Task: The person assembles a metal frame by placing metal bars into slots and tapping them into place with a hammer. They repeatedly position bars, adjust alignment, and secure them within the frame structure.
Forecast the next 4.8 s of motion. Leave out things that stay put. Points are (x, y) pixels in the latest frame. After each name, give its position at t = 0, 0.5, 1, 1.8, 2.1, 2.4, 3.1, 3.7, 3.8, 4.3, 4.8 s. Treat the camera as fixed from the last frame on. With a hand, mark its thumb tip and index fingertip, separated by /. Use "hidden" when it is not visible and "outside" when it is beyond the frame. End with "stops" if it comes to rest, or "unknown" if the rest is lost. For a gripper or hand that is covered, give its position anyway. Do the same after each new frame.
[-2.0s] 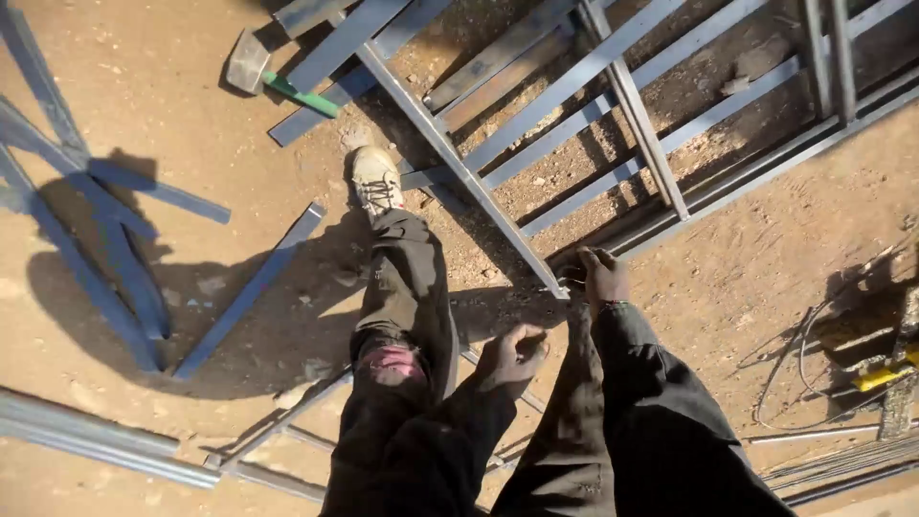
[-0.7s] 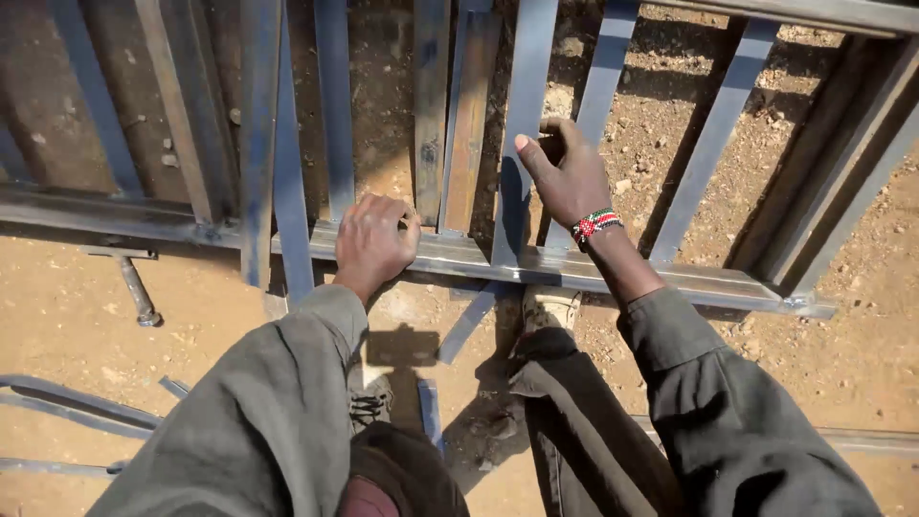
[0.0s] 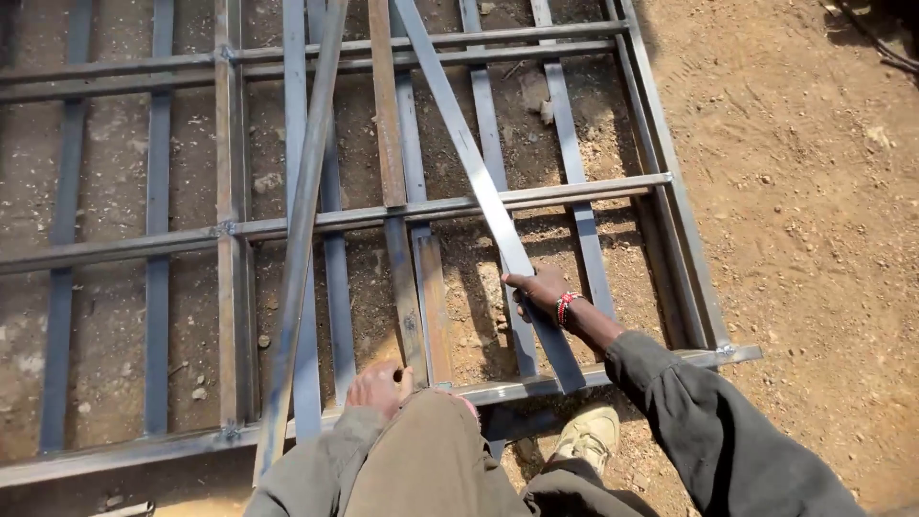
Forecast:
long blue-grey flat steel bar: (467, 151) (524, 203) (580, 298) (612, 318) (609, 307) (636, 307) (626, 324) (617, 295) (615, 251) (611, 226) (617, 230)
left hand: (407, 370)/(400, 382) (417, 331)/(414, 357) (493, 200)/(526, 211) (467, 184)/(501, 191) (477, 197)/(515, 208) (556, 216)/(606, 233) (490, 185)/(531, 200) (556, 194)/(574, 200) (603, 229)/(608, 236) (581, 235)/(580, 249) (579, 234)/(578, 248)
right hand: (504, 277)/(515, 282) (558, 341)/(569, 329) (635, 453)/(656, 450) (727, 494)/(776, 514) (752, 472)/(779, 477) (654, 420)/(676, 423) (747, 477)/(732, 464) (667, 458)/(683, 447) (641, 397)/(662, 383) (602, 259)/(620, 250) (612, 305)/(631, 275)

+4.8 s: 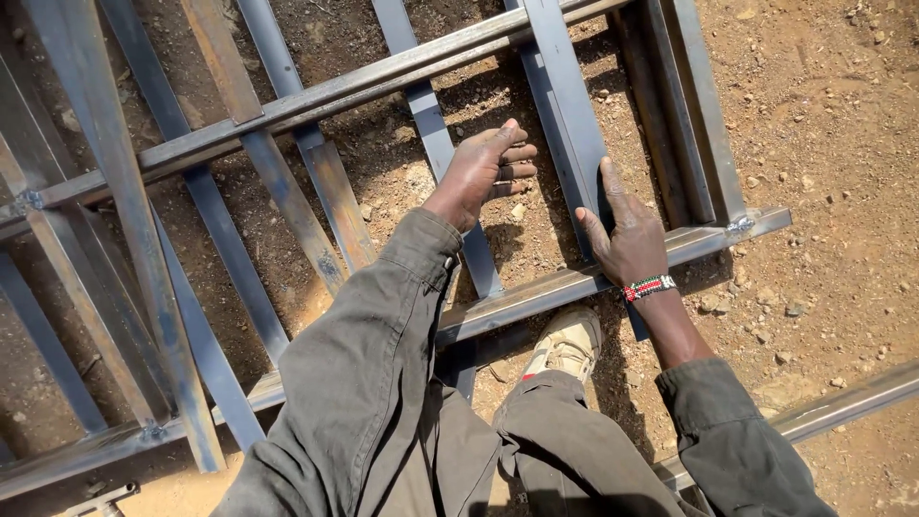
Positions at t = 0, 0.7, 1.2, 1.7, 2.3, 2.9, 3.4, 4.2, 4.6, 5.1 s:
long blue-grey flat steel bar: (570, 101) (582, 37) (582, 30) (585, 47) stops
long rusty flat steel bar: (223, 55) (223, 55) (223, 55) (223, 55) outside (382, 70) (471, 255) (458, 237) (441, 230) (407, 200)
left hand: (514, 117)/(526, 133) (510, 119)/(519, 136) (477, 108)/(481, 116) (280, 123)/(238, 111) (324, 116)/(312, 70) (439, 237)/(446, 235) (226, 63)/(291, 78) (287, 119)/(361, 135) (308, 132)/(385, 152) (355, 156)/(423, 178)
right hand: (582, 209)/(606, 160) (580, 132)/(599, 84) (569, 141)/(607, 91) (481, 279)/(496, 263) (482, 269)/(497, 263) (506, 241)/(511, 245) (633, 388)/(664, 370) (624, 373)/(644, 344) (615, 375)/(637, 364) (586, 367)/(609, 352)

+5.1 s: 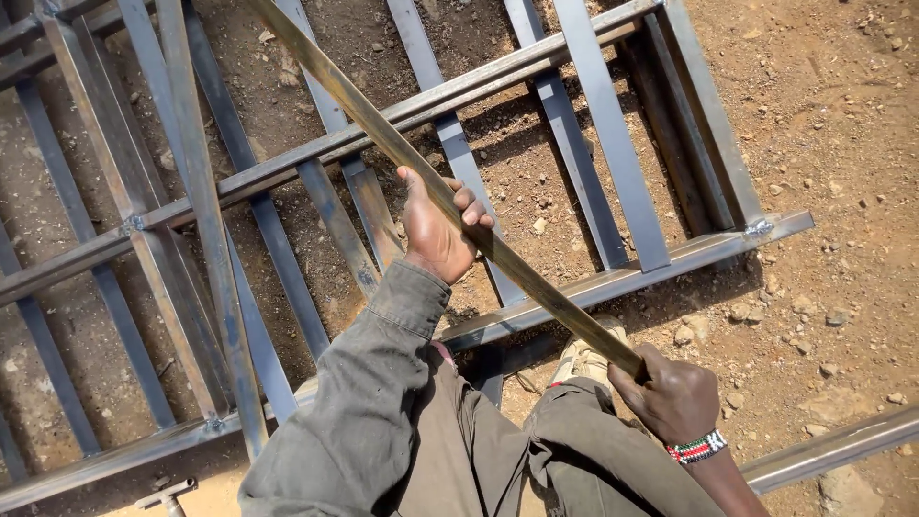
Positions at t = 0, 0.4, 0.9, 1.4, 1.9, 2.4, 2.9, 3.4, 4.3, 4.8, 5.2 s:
long rusty flat steel bar: (438, 194) (439, 169) (432, 150) (435, 163) (435, 75) (421, 85) (422, 86) (410, 45) (407, 41) (407, 56) (418, 92)
left hand: (398, 170)/(455, 188) (420, 177)/(487, 183) (439, 173)/(486, 170) (422, 170)/(481, 189) (477, 154)/(488, 159) (449, 158)/(470, 164) (458, 191)/(466, 202) (428, 127)/(439, 128) (433, 111)/(444, 121) (410, 105)/(428, 131) (359, 219)/(340, 227)
right hand: (612, 370)/(634, 356) (591, 364)/(613, 333) (557, 349)/(573, 306) (564, 355)/(585, 328) (489, 255)/(478, 195) (478, 282)/(490, 223) (486, 277)/(505, 227) (484, 275)/(495, 236) (484, 277)/(492, 245) (481, 279)/(488, 250) (482, 285)/(485, 256)

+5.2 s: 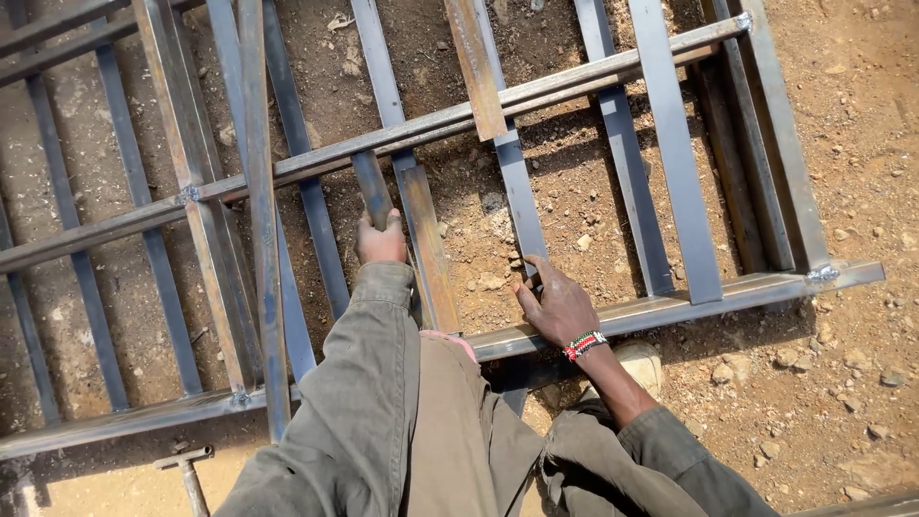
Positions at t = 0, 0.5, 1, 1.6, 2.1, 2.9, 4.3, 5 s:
short rusty flat steel bar: (382, 223) (398, 200) (438, 222) (495, 229) (525, 228) (518, 229) (524, 216) (520, 223)
left hand: (399, 210)/(379, 216) (374, 150)/(379, 155) (431, 177)/(443, 181) (458, 116)/(508, 155) (500, 149)/(544, 191) (460, 107)/(518, 151) (447, 81)/(543, 96) (546, 213)/(557, 214)
right hand: (520, 287)/(526, 259) (521, 287)/(525, 272) (470, 306)/(492, 258) (496, 304)/(523, 327) (510, 315)/(507, 330) (518, 317)/(542, 335) (526, 313)/(571, 303) (523, 323)/(527, 312)

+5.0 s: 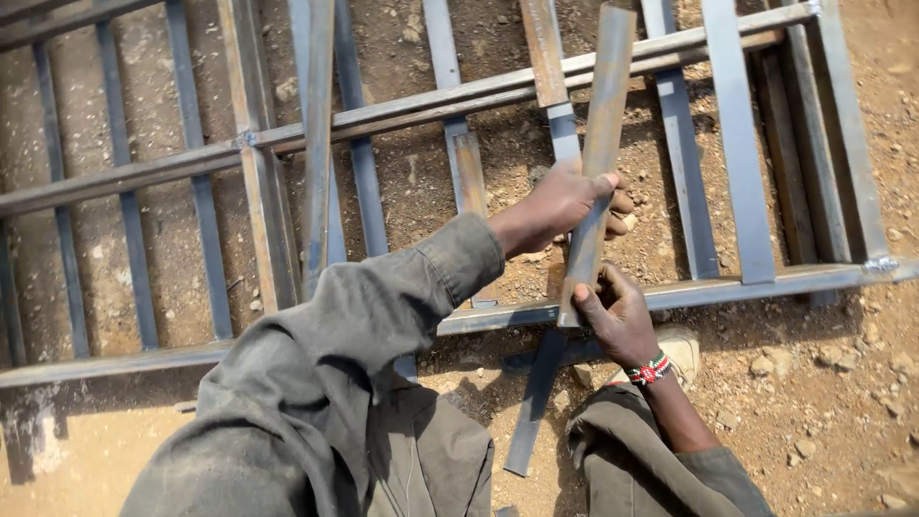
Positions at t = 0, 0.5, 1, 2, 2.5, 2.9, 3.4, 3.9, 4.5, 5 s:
short rusty flat steel bar: (597, 165) (180, 305) (181, 462) (331, 427) (339, 379) (347, 328) (361, 237) (817, 332) (673, 345) (661, 348)
green-handled club hammer: hidden (344, 441) (344, 441) (344, 441) (346, 416) (348, 387) (351, 337) (733, 384) (804, 436) (756, 335)
left hand: (611, 172)/(618, 177) (203, 340)/(214, 344) (216, 484)/(214, 482) (352, 430)/(314, 446) unknown
right hand: (575, 282)/(576, 274) (537, 336)/(547, 294) (588, 306)/(579, 288) (543, 327)/(539, 306) (540, 337)/(546, 300) (501, 408)/(502, 370) (470, 386)/(472, 315) (679, 352)/(691, 376) (772, 434)/(758, 444) (730, 333)/(728, 354)

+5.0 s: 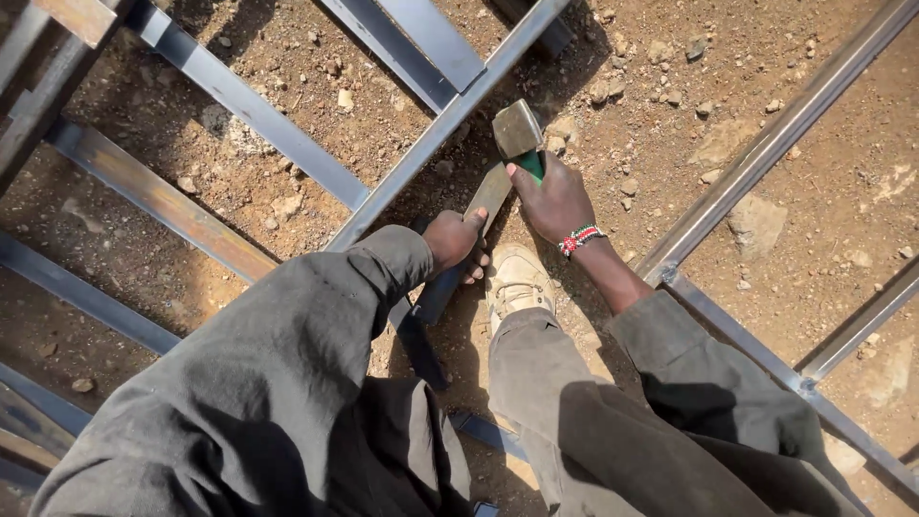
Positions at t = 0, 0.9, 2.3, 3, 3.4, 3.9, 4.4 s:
short rusty flat steel bar: (474, 218) (478, 210) (547, 162) (523, 220) (462, 245) (457, 233) (460, 228)
green-handled club hammer: (527, 155) (546, 162) (557, 211) (551, 213) (560, 212) (565, 211) (548, 181)
left hand: (485, 211)/(486, 249) (479, 217)/(474, 255) (528, 167)/(560, 193) (547, 215)/(567, 212) (470, 262)/(478, 195) (438, 267)/(440, 271) (448, 251)/(442, 278)
right hand: (512, 164)/(528, 182) (533, 178)/(548, 195) (550, 244)/(552, 251) (542, 236)/(551, 252) (549, 225)/(561, 231) (553, 222)/(554, 242) (541, 196)/(553, 201)

